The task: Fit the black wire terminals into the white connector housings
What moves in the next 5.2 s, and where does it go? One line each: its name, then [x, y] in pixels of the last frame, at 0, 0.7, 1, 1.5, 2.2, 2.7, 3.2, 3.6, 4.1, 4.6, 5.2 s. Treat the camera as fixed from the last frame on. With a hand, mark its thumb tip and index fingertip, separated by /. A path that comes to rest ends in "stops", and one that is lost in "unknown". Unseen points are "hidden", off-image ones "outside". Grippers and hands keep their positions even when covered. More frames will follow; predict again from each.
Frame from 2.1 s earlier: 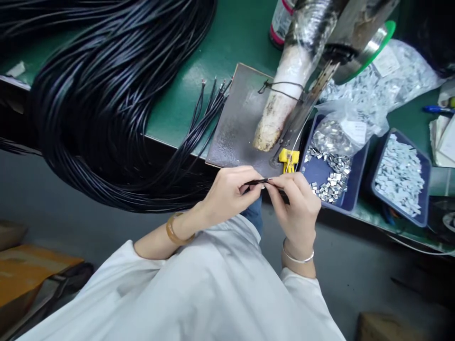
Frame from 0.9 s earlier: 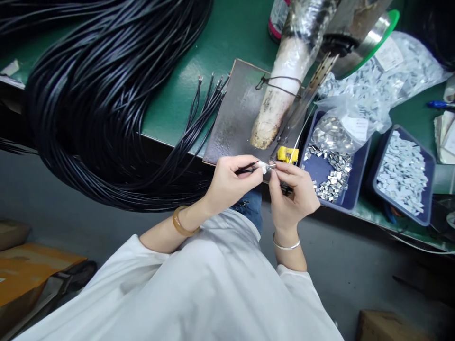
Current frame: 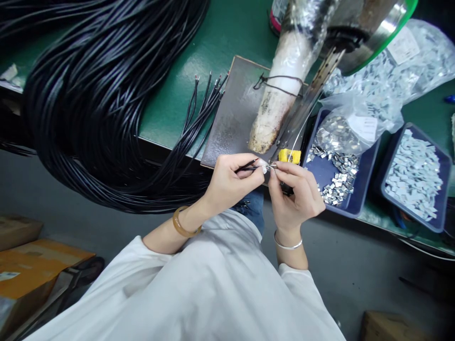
black cable: hidden hidden hidden hidden hidden [212, 169] [264, 214] [250, 181] [255, 182] [247, 190] [250, 188]
small metal connector shell: hidden hidden hidden hidden hidden hidden hidden hidden [335, 181] [273, 181] [272, 185]
left hand: [264, 168]/[261, 179] [265, 169]/[265, 177] [266, 168]/[269, 172] [266, 172]/[260, 183] [232, 179]/[240, 179] [225, 180]/[222, 169] [280, 213]/[288, 215] [268, 183]/[262, 182] [278, 186]/[270, 188] [273, 189]/[267, 191] [278, 192]/[266, 196]
right hand: [272, 173]/[272, 173] [271, 176]/[270, 176] [272, 171]/[272, 171] [270, 175]/[269, 176] [340, 182]/[342, 184] [327, 176]/[328, 178] [324, 174]/[324, 178] [325, 171]/[322, 174] [328, 183]/[335, 192] [275, 186]/[272, 185] [274, 186]/[272, 190]

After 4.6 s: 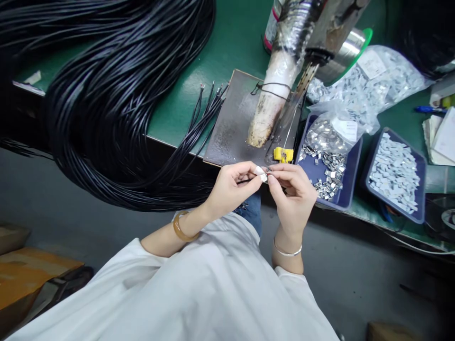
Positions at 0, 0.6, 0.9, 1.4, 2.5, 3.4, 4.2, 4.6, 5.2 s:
black cable: [246, 181] [249, 179] [243, 179] [251, 180] [245, 176] [246, 162] stops
small metal connector shell: [269, 172] [268, 176] [275, 173] [268, 177] [277, 171] [267, 162] stops
left hand: [269, 179]/[263, 182] [272, 178]/[263, 185] [269, 179]/[263, 181] [274, 180]/[262, 186] [265, 179]/[260, 180] [267, 164]/[263, 165] [268, 163]/[263, 165] [263, 163]/[263, 166] [263, 164]/[261, 168]

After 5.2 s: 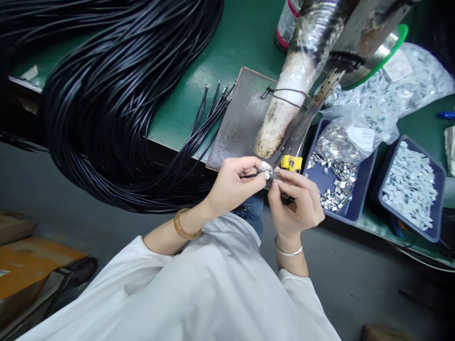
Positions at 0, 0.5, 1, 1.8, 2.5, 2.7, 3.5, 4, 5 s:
black cable: [251, 174] [251, 172] [251, 174] [253, 184] [253, 193] [252, 184] [249, 175] [251, 207] hidden
small metal connector shell: [274, 174] [273, 171] [273, 170] [275, 180] [272, 183] [271, 179] [274, 177] [269, 212] hidden
left hand: [270, 175]/[268, 179] [272, 172]/[270, 175] [266, 173]/[266, 177] [270, 185]/[271, 185] [261, 192]/[275, 188] [261, 183]/[269, 183] [267, 173]/[269, 178] [260, 211]/[262, 216] [181, 175]/[193, 166]
right hand: [272, 181]/[274, 183] [274, 178]/[275, 176] [273, 181]/[274, 180] [280, 179]/[280, 179] [275, 188]/[274, 191] [315, 195]/[323, 189] [275, 186]/[279, 187] [370, 226]/[352, 217] [339, 177]/[342, 181]

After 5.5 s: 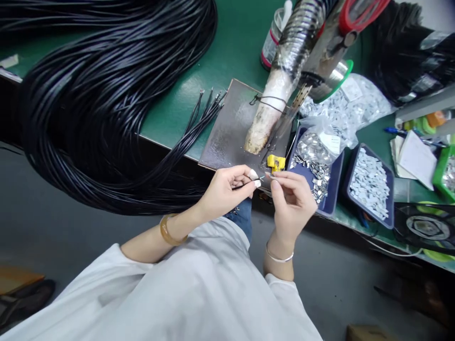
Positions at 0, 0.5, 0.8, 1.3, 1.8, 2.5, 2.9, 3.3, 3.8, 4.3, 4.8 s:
black cable: [244, 184] [242, 184] [247, 190] [241, 186] [238, 175] [238, 168] stops
small metal connector shell: [269, 175] [264, 180] [262, 182] [264, 187] [260, 174] [258, 167] stops
left hand: [262, 185]/[256, 186] [261, 187]/[261, 189] [255, 185]/[255, 191] [260, 190]/[261, 190] [257, 176]/[255, 178] [259, 170]/[257, 173] [258, 169]/[259, 174] [257, 167]/[259, 171] [257, 170]/[261, 172] stops
right hand: [273, 182]/[272, 182] [265, 183]/[263, 183] [267, 188]/[261, 184] [263, 184]/[262, 189] [268, 183]/[267, 180] [263, 178]/[264, 180] [263, 176]/[265, 177] stops

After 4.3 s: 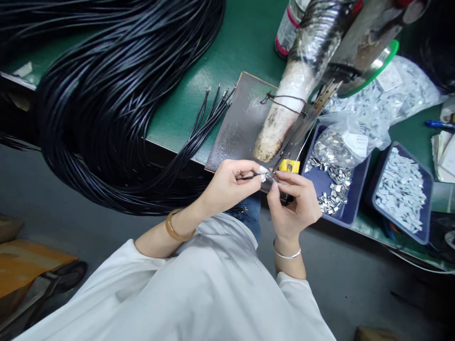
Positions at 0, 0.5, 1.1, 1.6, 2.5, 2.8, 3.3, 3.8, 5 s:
black cable: [248, 176] [247, 176] [252, 188] [246, 183] [249, 180] [251, 186] [246, 187] [250, 177] hidden
small metal connector shell: [272, 176] [272, 174] [275, 185] [272, 176] [274, 176] [276, 181] [274, 182] [275, 174] hidden
left hand: [266, 178]/[269, 182] [269, 180]/[269, 181] [266, 190]/[271, 191] [268, 182]/[266, 184] [266, 179]/[272, 179] [267, 186]/[273, 185] [269, 187]/[272, 188] [268, 176]/[270, 180] [198, 159]/[203, 150]
right hand: [272, 184]/[274, 187] [274, 184]/[275, 186] [280, 184]/[284, 186] [273, 184]/[273, 184] [271, 183]/[274, 184] [277, 192]/[280, 187] [305, 192]/[312, 183] [274, 181]/[275, 182] unknown

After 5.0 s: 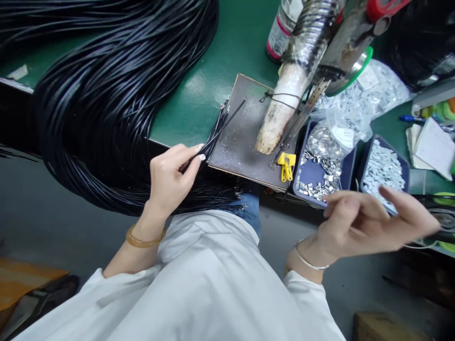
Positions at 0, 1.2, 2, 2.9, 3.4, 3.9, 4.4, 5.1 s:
black cable: [215, 135] [253, 181] [255, 182] [253, 183] [253, 187] [252, 185] [252, 185] [253, 179]
small metal connector shell: hidden [290, 181] [275, 179] [274, 181] [282, 180] [276, 182] stops
left hand: [203, 156]/[207, 147] [272, 183]/[270, 182] [270, 183]/[273, 183] [270, 184]/[266, 196] [270, 187]/[272, 183] [272, 188]/[273, 188] [272, 190]/[276, 190] [272, 181]/[268, 182]

